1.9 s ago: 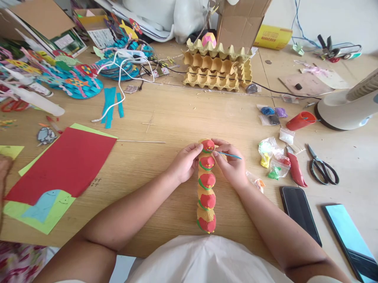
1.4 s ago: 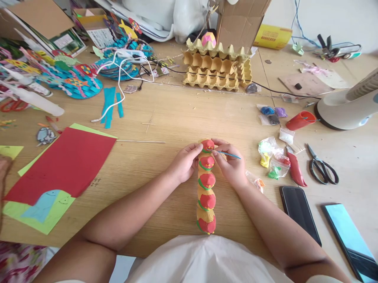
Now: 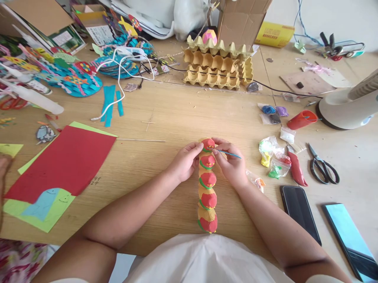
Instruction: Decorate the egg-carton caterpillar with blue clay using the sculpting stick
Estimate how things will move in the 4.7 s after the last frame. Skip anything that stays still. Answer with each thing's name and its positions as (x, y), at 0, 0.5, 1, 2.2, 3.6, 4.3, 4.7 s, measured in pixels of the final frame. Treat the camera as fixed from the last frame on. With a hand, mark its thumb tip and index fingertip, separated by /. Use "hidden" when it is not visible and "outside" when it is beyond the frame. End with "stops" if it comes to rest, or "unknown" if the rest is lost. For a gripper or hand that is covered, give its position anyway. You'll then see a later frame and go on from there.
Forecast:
blue sculpting stick: (227, 153) (227, 154) (236, 148) (231, 150) stops
right hand: (213, 150)/(214, 151) (212, 151)/(213, 152) (225, 144)/(226, 147) (219, 147)/(220, 150) stops

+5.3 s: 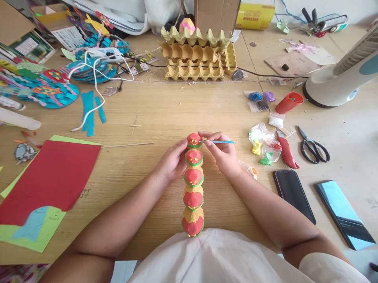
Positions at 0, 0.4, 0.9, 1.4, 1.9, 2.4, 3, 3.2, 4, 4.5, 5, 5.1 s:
egg-carton caterpillar: (193, 182) (193, 181) (194, 175) (195, 169) stops
blue sculpting stick: (218, 141) (218, 142) (228, 137) (216, 147) (216, 147) (214, 146) (271, 152) (260, 166) (234, 196) (239, 207) (242, 210) (242, 212)
small clear bag of orange clay: (250, 170) (250, 170) (250, 170) (250, 170) (250, 170) (250, 170) (250, 170) (250, 170) (214, 189) (213, 196) stops
left hand: (191, 138)/(196, 139) (190, 138)/(196, 137) (187, 136)/(192, 139) (187, 136)/(192, 135) (188, 143)/(184, 135) (184, 145)/(182, 136) (180, 139)/(179, 137) (178, 140)/(176, 135) (204, 187)/(206, 186) (204, 190)/(209, 192) (202, 189)/(207, 193) (204, 191)/(209, 191)
right hand: (205, 140)/(209, 143) (204, 141)/(208, 144) (216, 130)/(213, 132) (200, 142)/(206, 142) (202, 142)/(207, 141) (203, 144)/(205, 142) (244, 140)/(243, 148) (248, 164)/(250, 158) (211, 191)/(212, 192) (215, 195)/(214, 198) (216, 199)/(213, 200) (215, 200)/(213, 201)

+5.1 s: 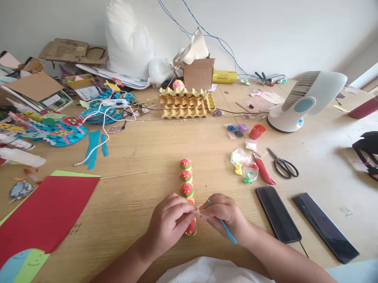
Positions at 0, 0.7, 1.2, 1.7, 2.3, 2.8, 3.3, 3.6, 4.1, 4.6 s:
blue sculpting stick: (225, 226) (225, 225) (253, 181) (259, 174) (239, 173) (224, 171) (215, 213) (215, 207) (214, 214) (224, 219)
small clear bag of orange clay: (198, 212) (200, 216) (245, 183) stops
small bag of blue clay: (232, 128) (232, 128) (232, 128) (232, 128) (231, 128) (209, 163) (199, 203) (200, 208) (203, 206) (202, 200)
left hand: (193, 211)/(197, 210) (189, 211)/(194, 214) (187, 203)/(190, 200) (186, 202)/(188, 198) (187, 200)/(187, 195) (184, 198)/(187, 196) (184, 204)/(187, 210) (187, 204)/(188, 210) (189, 209)/(191, 212) (189, 207)/(189, 213)
right hand: (202, 218)/(200, 219) (204, 219)/(202, 219) (240, 173)/(241, 178) (249, 161)/(247, 161) (231, 126)/(233, 126) (216, 165)/(212, 161) (210, 201)/(198, 205) (208, 211)/(197, 196) (201, 215)/(195, 199) (207, 213)/(209, 209)

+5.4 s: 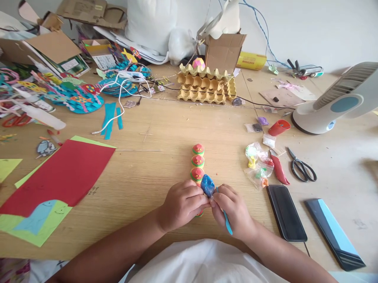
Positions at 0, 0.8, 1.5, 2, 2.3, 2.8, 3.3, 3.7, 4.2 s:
blue sculpting stick: (226, 219) (228, 218) (227, 219) (226, 220) (225, 224) (227, 229) (223, 203) (230, 205) (229, 206)
small bag of blue clay: (207, 186) (210, 185) (210, 185) (209, 185) (209, 187) (211, 191) (210, 199) (213, 194) (211, 193)
left hand: (210, 202)/(210, 202) (204, 196)/(208, 198) (205, 198)/(210, 199) (205, 201)/(206, 199) (203, 205)/(203, 205) (200, 205)/(203, 206) (197, 201)/(200, 206) (198, 186)/(198, 190) (202, 191)/(206, 187)
right hand: (213, 200)/(214, 209) (213, 199)/(216, 210) (209, 200)/(214, 210) (211, 201)/(215, 212) (211, 204)/(213, 216) (212, 208)/(212, 217) (206, 208)/(208, 188) (211, 202)/(212, 192) (212, 198)/(209, 187)

